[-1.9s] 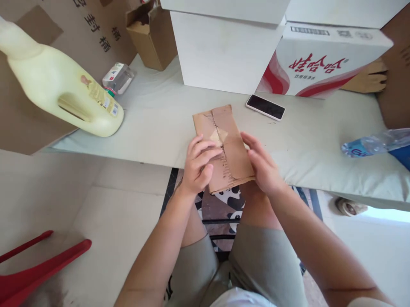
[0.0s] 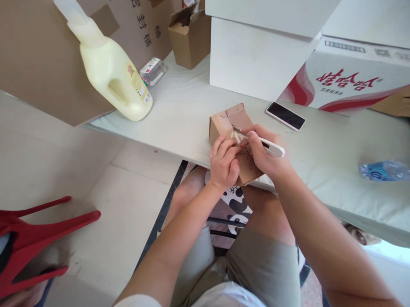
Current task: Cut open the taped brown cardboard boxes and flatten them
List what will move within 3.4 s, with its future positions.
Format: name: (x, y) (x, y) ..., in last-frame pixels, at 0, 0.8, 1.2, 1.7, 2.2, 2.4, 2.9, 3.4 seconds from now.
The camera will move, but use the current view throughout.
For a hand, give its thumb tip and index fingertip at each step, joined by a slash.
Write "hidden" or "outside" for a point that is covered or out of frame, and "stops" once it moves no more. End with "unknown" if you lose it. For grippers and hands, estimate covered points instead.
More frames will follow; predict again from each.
small taped brown cardboard box: (234, 139) (244, 145) (220, 147) (233, 140) (233, 141) stops
white utility knife: (264, 143) (303, 160) (258, 146) stops
left hand: (237, 161)/(242, 148) (235, 160)/(241, 151) (196, 156)/(201, 150) (205, 147)/(205, 148) (209, 149)/(207, 150) (206, 146)/(206, 148) (211, 151)/(204, 147) (196, 148)/(195, 147)
right hand: (249, 132)/(241, 136) (295, 151)/(293, 142) (255, 166)/(247, 159) (248, 175)/(253, 149) (248, 175)/(251, 154) (251, 176)/(255, 153) (260, 163)/(252, 159) (265, 159)/(255, 157)

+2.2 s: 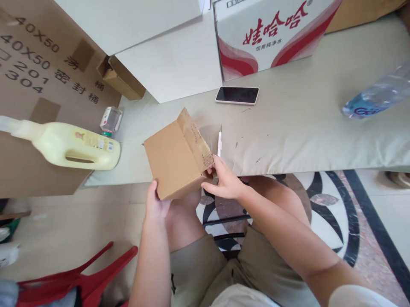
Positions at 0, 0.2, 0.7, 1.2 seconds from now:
left hand: (156, 178)/(164, 175) (152, 176)/(163, 174) (165, 175)/(163, 172) (152, 179)/(155, 176)
right hand: (202, 185)/(200, 163) (201, 188)/(200, 161) (207, 169)/(202, 168) (211, 163)/(206, 163)

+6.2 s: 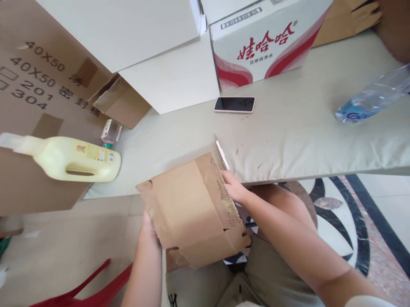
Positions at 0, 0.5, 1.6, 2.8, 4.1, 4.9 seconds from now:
small taped brown cardboard box: (192, 211) (178, 195) (196, 140) outside (338, 25) (338, 25)
left hand: (152, 195)/(162, 193) (135, 195)/(143, 188) (185, 168)/(186, 158) (183, 163)/(184, 153) (186, 166)/(187, 155) (183, 162)/(185, 151)
right hand: (208, 181)/(206, 187) (210, 171)/(206, 178) (216, 165)/(218, 165) outside (241, 143)/(246, 147) (235, 145)/(238, 152)

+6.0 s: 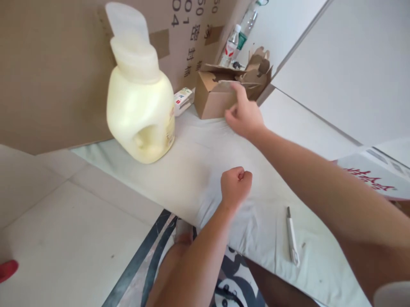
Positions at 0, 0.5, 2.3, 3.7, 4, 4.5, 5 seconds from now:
small taped brown cardboard box: (221, 94) (217, 94) (238, 152) (277, 195) (294, 214) (291, 215) (289, 213)
white utility knife: (292, 237) (292, 237) (292, 237) outside outside (397, 285) outside
left hand: (246, 177)/(237, 184) (234, 172)/(224, 181) (261, 173)/(260, 171) (311, 220)/(301, 204) (313, 234)/(315, 223) (313, 234)/(317, 227) (311, 234)/(312, 225)
right hand: (229, 117)/(228, 95) (220, 103)/(219, 91) (325, 260)/(303, 220) (385, 262)/(391, 247) outside (357, 250)/(341, 236) (355, 254)/(336, 250)

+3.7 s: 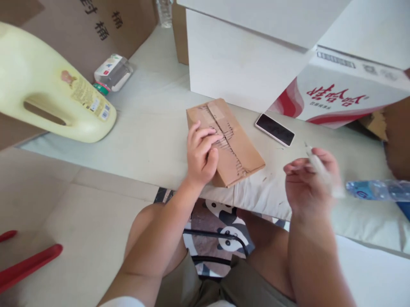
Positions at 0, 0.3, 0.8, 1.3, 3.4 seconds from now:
small taped brown cardboard box: (225, 142) (236, 155) (232, 154) (235, 155) (242, 142)
white utility knife: (322, 171) (334, 184) (281, 179) (315, 189) hidden
left hand: (217, 148)/(223, 139) (227, 161)/(236, 152) (228, 161)/(236, 156) (228, 162)/(236, 155) (203, 142)/(209, 136)
right hand: (300, 168)/(307, 153) (322, 167)/(298, 155) (256, 161)/(249, 154) (265, 168)/(254, 170) (274, 165)/(266, 147)

